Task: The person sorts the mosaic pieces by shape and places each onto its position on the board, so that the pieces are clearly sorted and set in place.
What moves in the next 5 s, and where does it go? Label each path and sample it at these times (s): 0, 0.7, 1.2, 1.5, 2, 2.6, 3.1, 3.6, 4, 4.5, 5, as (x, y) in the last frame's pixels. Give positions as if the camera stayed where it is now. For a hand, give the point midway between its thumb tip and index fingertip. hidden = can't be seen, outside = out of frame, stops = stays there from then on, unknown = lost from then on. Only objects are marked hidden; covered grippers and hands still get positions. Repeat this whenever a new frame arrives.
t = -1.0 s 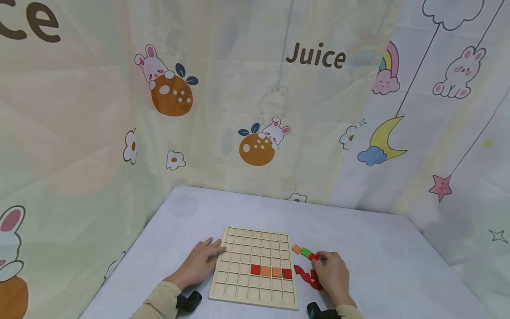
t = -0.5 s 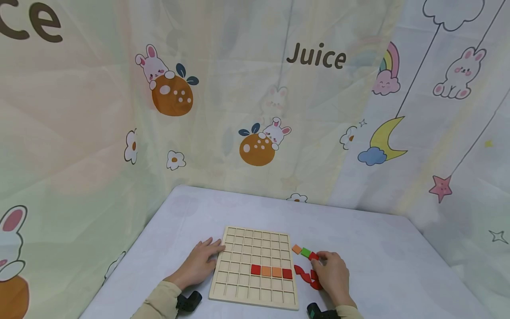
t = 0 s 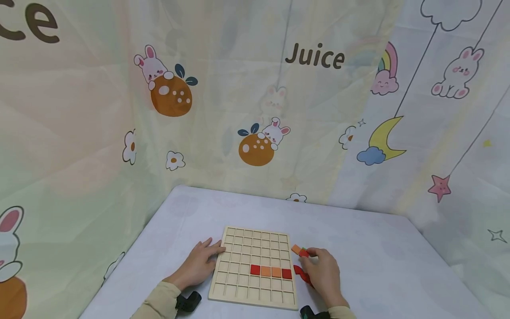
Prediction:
red square tile: (304, 253) (287, 255) (276, 257) (271, 258) (260, 259) (249, 265) (247, 267) stops
right hand: (307, 256) (288, 258) (275, 259) (270, 261) (260, 262) (248, 269) (246, 269) (246, 270) (246, 271) (258, 260) (279, 254)

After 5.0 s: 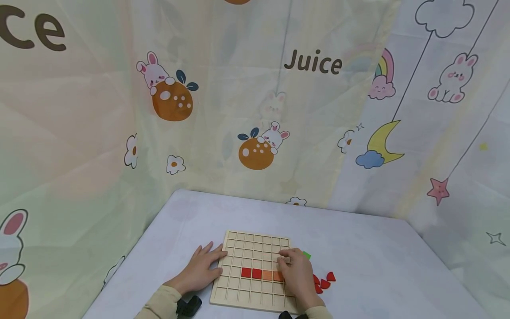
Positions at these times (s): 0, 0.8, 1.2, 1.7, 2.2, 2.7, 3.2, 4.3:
green square tile: (307, 255) (307, 255) (306, 256) (305, 256) (305, 258) (305, 256) (296, 252) (265, 260)
right hand: (280, 257) (299, 254) (308, 256) (310, 259) (310, 260) (309, 259) (298, 254) (264, 262)

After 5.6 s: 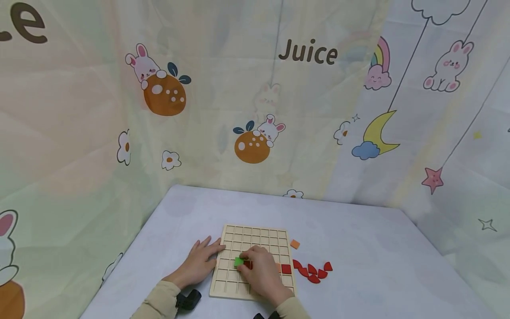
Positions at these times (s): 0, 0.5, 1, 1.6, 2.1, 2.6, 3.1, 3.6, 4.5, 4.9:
orange square tile: (295, 244) (295, 244) (295, 244) (295, 244) (295, 244) (295, 244) (295, 244) (295, 244) (291, 242) (273, 247)
right hand: (239, 264) (235, 266) (234, 266) (255, 252) (280, 245) (295, 243) (301, 246) (299, 247) (295, 244) (275, 248)

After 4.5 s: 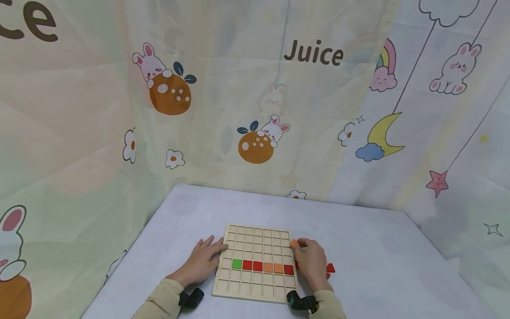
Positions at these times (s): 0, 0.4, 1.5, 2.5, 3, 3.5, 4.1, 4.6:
orange square tile: (294, 243) (276, 247) (245, 258) (230, 261) stops
right hand: (297, 245) (278, 249) (245, 260) (232, 262) (229, 263) (228, 264) (230, 261) (249, 259)

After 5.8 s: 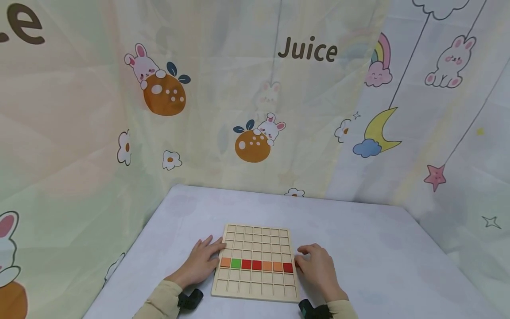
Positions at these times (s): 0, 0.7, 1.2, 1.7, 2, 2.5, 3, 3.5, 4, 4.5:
red quarter-circle tile: (297, 263) (298, 261) (299, 259) (300, 257) (301, 257) (302, 257) (299, 256) (298, 253) (291, 256) (288, 256)
right hand: (299, 256) (300, 265) (300, 263) (301, 261) (302, 261) (305, 261) (303, 258) (300, 255) (292, 258) (288, 258)

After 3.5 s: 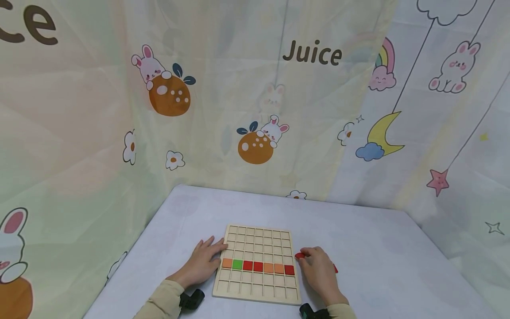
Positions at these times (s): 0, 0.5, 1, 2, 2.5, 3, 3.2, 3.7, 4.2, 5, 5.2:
red quarter-circle tile: (300, 255) (292, 258) (289, 258) stops
red quarter-circle tile: hidden (333, 269) (333, 269) (333, 269) (333, 269) (333, 269) (332, 268) (329, 265) (328, 264) (312, 255) (305, 255)
right hand: (302, 258) (294, 260) (290, 260) (301, 257) (322, 258) (336, 264) (335, 268) (333, 267) (333, 267) (315, 258) (308, 257)

